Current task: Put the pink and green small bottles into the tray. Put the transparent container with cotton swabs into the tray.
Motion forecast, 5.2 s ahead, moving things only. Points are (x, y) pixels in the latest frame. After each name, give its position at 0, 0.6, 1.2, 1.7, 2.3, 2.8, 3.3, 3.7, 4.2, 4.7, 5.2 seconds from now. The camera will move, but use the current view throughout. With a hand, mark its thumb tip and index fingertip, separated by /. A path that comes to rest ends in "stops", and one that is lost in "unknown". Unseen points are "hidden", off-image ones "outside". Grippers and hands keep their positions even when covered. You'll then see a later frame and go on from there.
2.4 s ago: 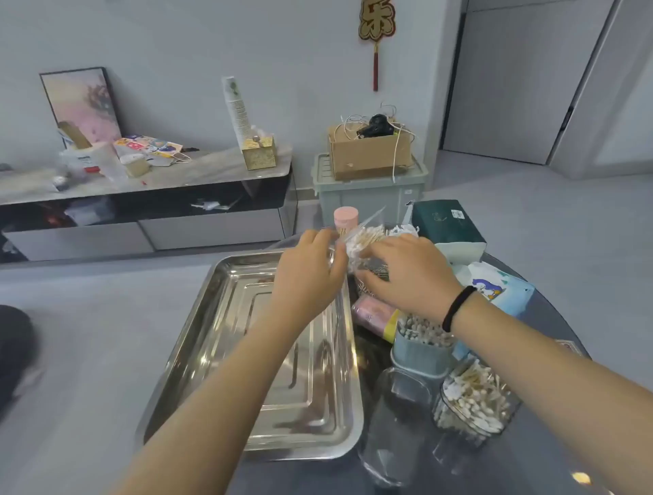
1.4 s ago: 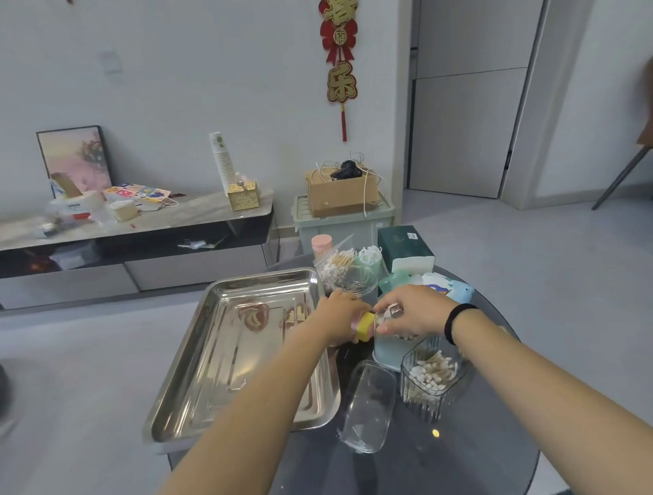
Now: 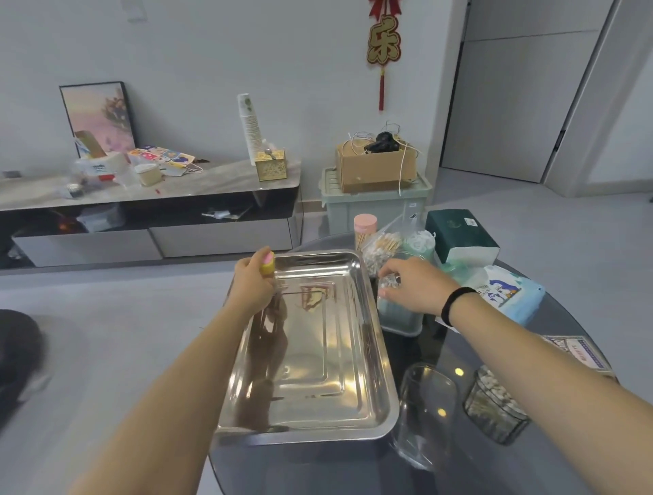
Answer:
pale green swab holder with clear top: (399, 309) (419, 326) (401, 308) (416, 314) (432, 307) (348, 270) (303, 281) (298, 271) (282, 269) stops
left hand: (266, 277)/(266, 246) (398, 330)/(399, 284) (387, 293)/(375, 267) (414, 311)/(404, 289) (425, 287)/(432, 286) (341, 264)/(342, 254) (293, 289)/(283, 275) (262, 268)/(251, 245) (258, 268)/(258, 248) (309, 279)/(302, 260) (397, 288)/(388, 272)
right hand: (378, 286)/(376, 272) (422, 329)/(408, 287) (395, 288)/(402, 263) (413, 313)/(414, 286) (430, 286)/(436, 286) (344, 248)/(359, 249) (300, 274)/(313, 259) (282, 255)/(316, 246) (272, 252)/(295, 260) (328, 275)/(338, 268) (404, 286)/(397, 273)

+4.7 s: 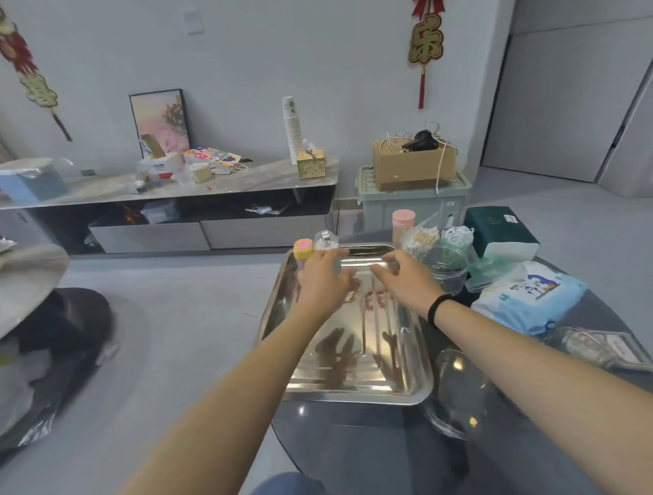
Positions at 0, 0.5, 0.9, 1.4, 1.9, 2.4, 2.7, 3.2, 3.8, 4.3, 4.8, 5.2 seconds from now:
clear oblong lid: (457, 393) (457, 393) (457, 393) (455, 389) (473, 310) (469, 247) (504, 268) (578, 354) (566, 360) (520, 320) (363, 280) (366, 264)
clear ribbed box of cotton swabs: (582, 350) (582, 350) (582, 350) (582, 350) (582, 350) (582, 350) (582, 350) (575, 381) (561, 385) (518, 352) (363, 306) (369, 281)
round clear jar of metal clips: (446, 268) (437, 279) (444, 304) (449, 299) stops
left hand: (353, 265)/(346, 249) (435, 277)/(426, 263) (444, 316)/(440, 317) (455, 336)/(446, 340) (458, 263)/(445, 258) (451, 241)/(458, 238) (493, 247)/(482, 230) (584, 381)/(543, 344) (563, 385)/(519, 334) (492, 343)/(498, 291) (350, 300)/(348, 262) (374, 286)/(354, 257)
right hand: (371, 262)/(379, 257) (442, 276)/(435, 264) (450, 306)/(445, 303) (466, 339)/(470, 339) (476, 255)/(474, 270) (493, 218)/(488, 251) (502, 254)/(482, 266) (589, 382)/(536, 327) (563, 367)/(527, 327) (527, 348)/(501, 297) (374, 297)/(361, 266) (388, 266)/(369, 250)

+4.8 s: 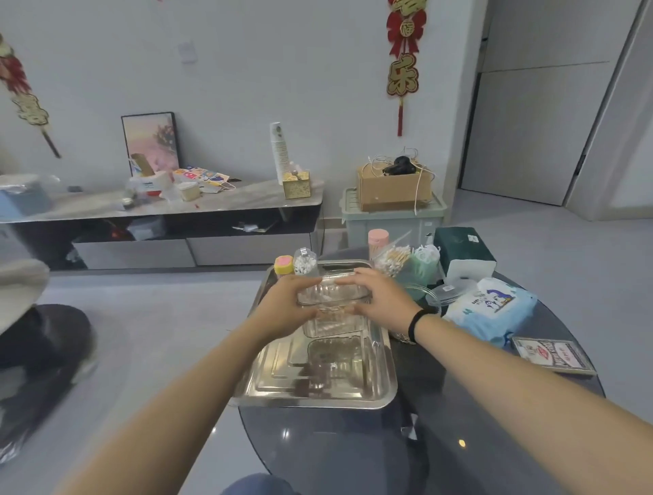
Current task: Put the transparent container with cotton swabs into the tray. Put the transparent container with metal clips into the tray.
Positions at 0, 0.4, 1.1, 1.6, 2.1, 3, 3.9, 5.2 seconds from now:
clear oblong lid: (333, 293) (338, 279) (336, 255) (338, 265) stops
clear ribbed box of cotton swabs: (333, 316) (342, 297) (342, 279) stops
toothpick jar with pink lid: (377, 244) (377, 244) (377, 244) (371, 239) (374, 220) (280, 301) (282, 292) (282, 292)
round clear jar of metal clips: (420, 305) (420, 305) (420, 305) (420, 305) (420, 305) (420, 305) (403, 314) (411, 321)
round translucent lid with sticker: (450, 293) (450, 293) (450, 293) (450, 293) (450, 293) (450, 293) (450, 293) (422, 293)
left hand: (321, 312)/(321, 277) (345, 299)/(328, 272) (346, 266)/(332, 262) (352, 240)/(349, 239) (358, 228)/(345, 211) (278, 310)/(274, 288) (363, 311)/(351, 285) (421, 327)/(379, 271)
right hand: (343, 308)/(332, 280) (359, 281)/(343, 266) (357, 254)/(349, 254) (368, 244)/(370, 235) (366, 213)/(366, 201) (285, 297)/(273, 283) (400, 308)/(389, 295) (424, 306)/(416, 289)

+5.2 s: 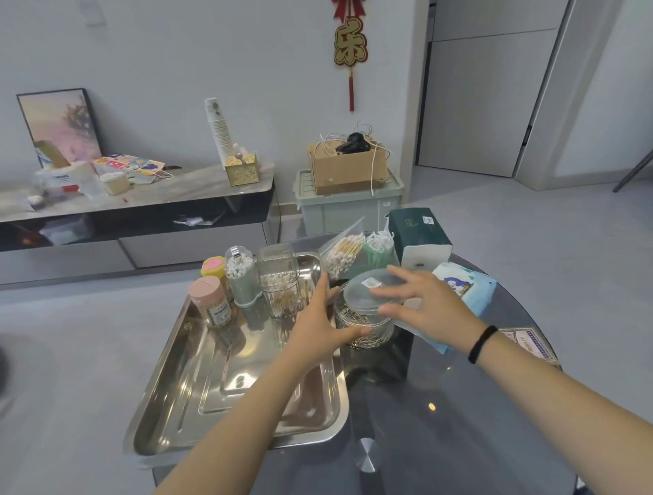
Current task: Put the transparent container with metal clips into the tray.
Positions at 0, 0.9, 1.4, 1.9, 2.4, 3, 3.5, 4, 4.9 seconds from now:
round clear jar of metal clips: (365, 322) (369, 304) (357, 303) (355, 310) (353, 312) (344, 299) (346, 302) (262, 340) (210, 343)
round translucent lid with sticker: (373, 291) (372, 280) (371, 290) (373, 295) (374, 303) (361, 288) (361, 289) (260, 324) (207, 331)
left hand: (374, 331)/(326, 267) (362, 306)/(343, 261) (359, 297)/(346, 257) (349, 294)/(362, 272) (368, 317)/(352, 257) (359, 308)/(342, 250) (354, 315)/(339, 265) (254, 363)/(246, 319) (242, 314)/(248, 291)
right hand: (377, 308)/(366, 287) (360, 305)/(353, 273) (359, 309)/(346, 249) (378, 325)/(345, 263) (359, 311)/(348, 262) (356, 302)/(348, 250) (338, 283)/(338, 252) (247, 324)/(250, 308) (275, 297)/(273, 285)

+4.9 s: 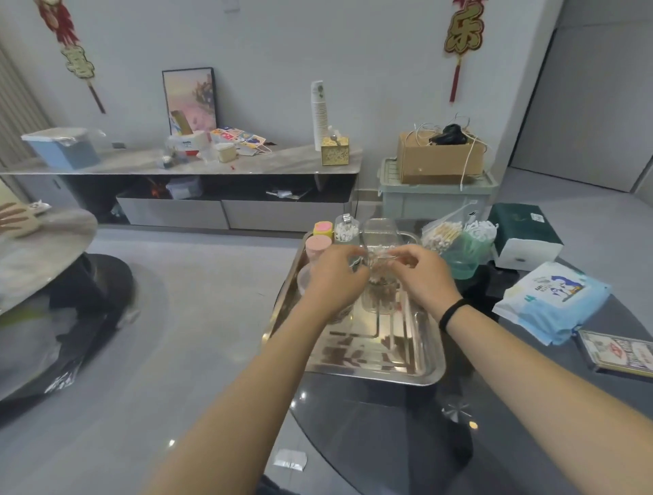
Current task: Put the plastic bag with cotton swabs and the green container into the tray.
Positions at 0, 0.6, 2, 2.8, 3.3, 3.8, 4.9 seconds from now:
plastic bag of cotton swabs: (443, 234) (454, 226) (383, 288) (422, 242) (417, 268) (424, 233) (424, 233)
green container of floss picks: (477, 242) (468, 240) (417, 282) (455, 255) (461, 262) (497, 272) (487, 273)
translucent green cap: (460, 265) (460, 265) (460, 265) hidden hidden (468, 267) (479, 245)
left hand: (364, 267)/(367, 250) (443, 230)/(439, 214) (370, 271)/(363, 272) (408, 242)/(398, 222) (406, 240)/(408, 230) (473, 257)/(472, 232) (500, 230)/(481, 217)
right hand: (389, 259)/(386, 250) (469, 231)/(477, 207) (408, 280)/(419, 246) (450, 252)/(462, 224) (455, 259)/(468, 233) (488, 267)/(515, 244) (471, 268)/(502, 240)

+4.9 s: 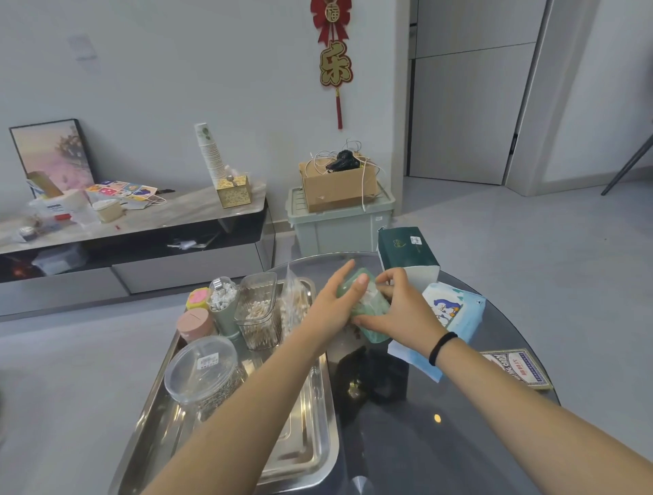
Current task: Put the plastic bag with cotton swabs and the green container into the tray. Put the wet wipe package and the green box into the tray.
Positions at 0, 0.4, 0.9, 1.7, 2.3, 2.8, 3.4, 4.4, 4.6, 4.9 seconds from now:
green container of floss picks: (375, 313) (382, 306) (371, 293) (371, 289) (369, 295) (367, 310) (267, 351) (257, 377) stops
translucent green cap: (357, 290) (362, 297) (348, 288) (347, 283) (349, 288) (346, 301) (267, 323) (252, 351) stops
left hand: (369, 274)/(357, 258) (367, 288)/(369, 280) (344, 267)/(349, 274) (342, 262)/(352, 272) (348, 269)/(352, 264) (352, 294)/(353, 273) (280, 343)/(275, 299) (349, 335)/(346, 311) (392, 323)/(388, 310) (428, 313)/(418, 335)
right hand: (353, 317)/(377, 280) (357, 305)/(379, 272) (358, 304)/(364, 273) (361, 297)/(366, 271) (359, 297)/(362, 275) (354, 292)/(354, 297) (286, 336)/(277, 322) (390, 322)/(390, 312) (431, 318)/(440, 303) (430, 314)/(433, 312)

